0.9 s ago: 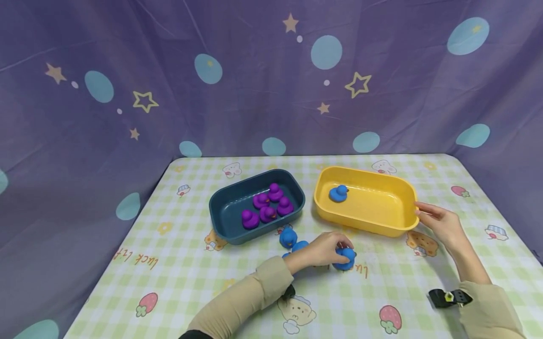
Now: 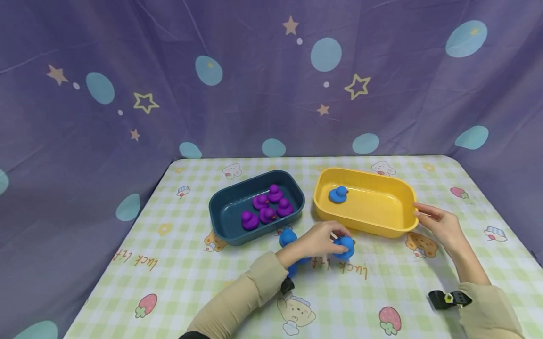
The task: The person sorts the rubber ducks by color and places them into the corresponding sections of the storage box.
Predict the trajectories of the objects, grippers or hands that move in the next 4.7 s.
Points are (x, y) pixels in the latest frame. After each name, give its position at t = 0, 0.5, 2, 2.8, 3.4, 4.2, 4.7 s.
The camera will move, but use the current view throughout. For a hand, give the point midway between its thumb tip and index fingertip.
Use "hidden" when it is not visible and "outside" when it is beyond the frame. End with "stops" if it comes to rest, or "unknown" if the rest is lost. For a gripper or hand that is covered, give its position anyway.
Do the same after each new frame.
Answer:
blue rubber duck: (344, 249) (343, 238) (341, 205) (340, 203) (339, 205) stops
left hand: (344, 243) (343, 233) (340, 201) (340, 200) (339, 203) stops

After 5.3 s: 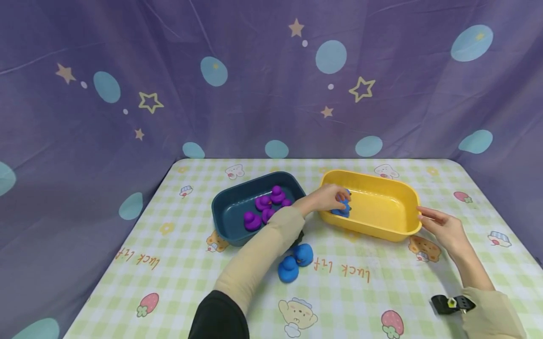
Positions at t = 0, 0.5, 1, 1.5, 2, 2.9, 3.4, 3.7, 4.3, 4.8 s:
left hand: (342, 204) (339, 204) (335, 207) (327, 216) (318, 229) (305, 246) (304, 253) stops

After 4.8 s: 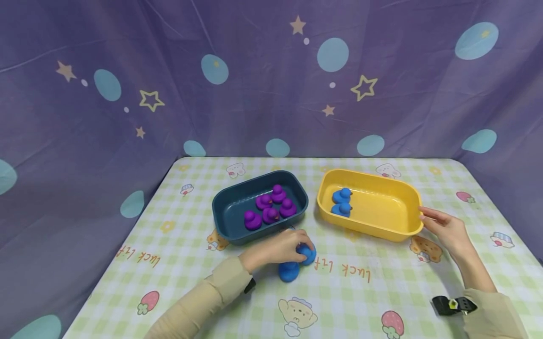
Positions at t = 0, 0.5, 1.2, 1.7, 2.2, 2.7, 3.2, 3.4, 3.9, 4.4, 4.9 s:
blue rubber duck: (306, 253) (311, 247) (319, 234) (330, 224) (343, 214) (352, 207) (358, 201) (359, 199) (360, 198) (362, 199) (363, 201)
left hand: (304, 255) (309, 247) (316, 235) (327, 226) (339, 214) (347, 206) (354, 199) (356, 197) (357, 195) (360, 195) (362, 197)

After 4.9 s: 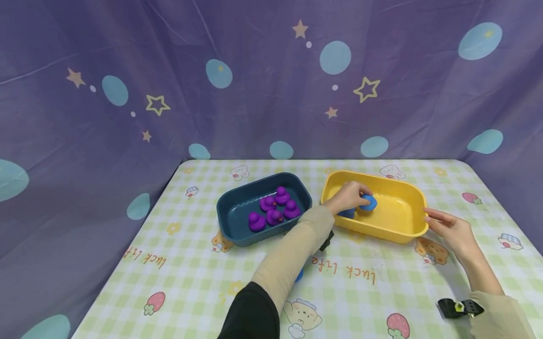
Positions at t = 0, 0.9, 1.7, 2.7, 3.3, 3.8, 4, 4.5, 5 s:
left hand: (366, 199) (363, 201) (358, 201) (333, 222) (312, 236) (299, 251) (296, 255) (293, 263) (291, 267)

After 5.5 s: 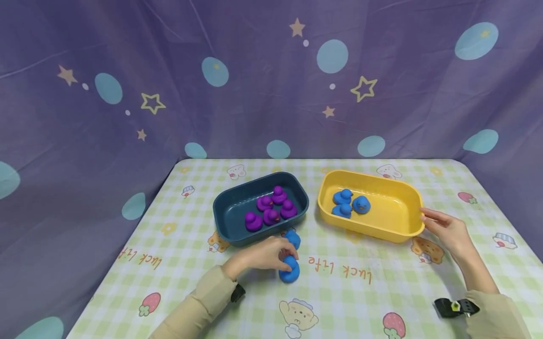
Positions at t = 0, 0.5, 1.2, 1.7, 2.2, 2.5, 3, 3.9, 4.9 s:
blue rubber duck: (289, 269) (293, 265) (306, 254) (318, 243) (337, 227) (345, 222) (357, 215) (366, 211) (365, 216)
left hand: (288, 266) (293, 260) (304, 249) (316, 239) (335, 223) (343, 218) (354, 211) (364, 207) (364, 213)

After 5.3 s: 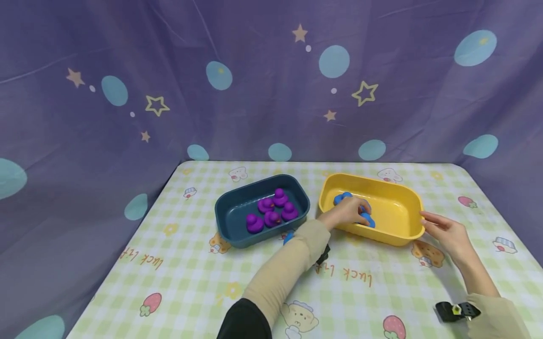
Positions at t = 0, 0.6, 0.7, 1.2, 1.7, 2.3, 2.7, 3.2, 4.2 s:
left hand: (364, 219) (362, 218) (361, 216) (356, 212) (345, 216) (328, 221) (316, 228) (303, 238) (291, 242)

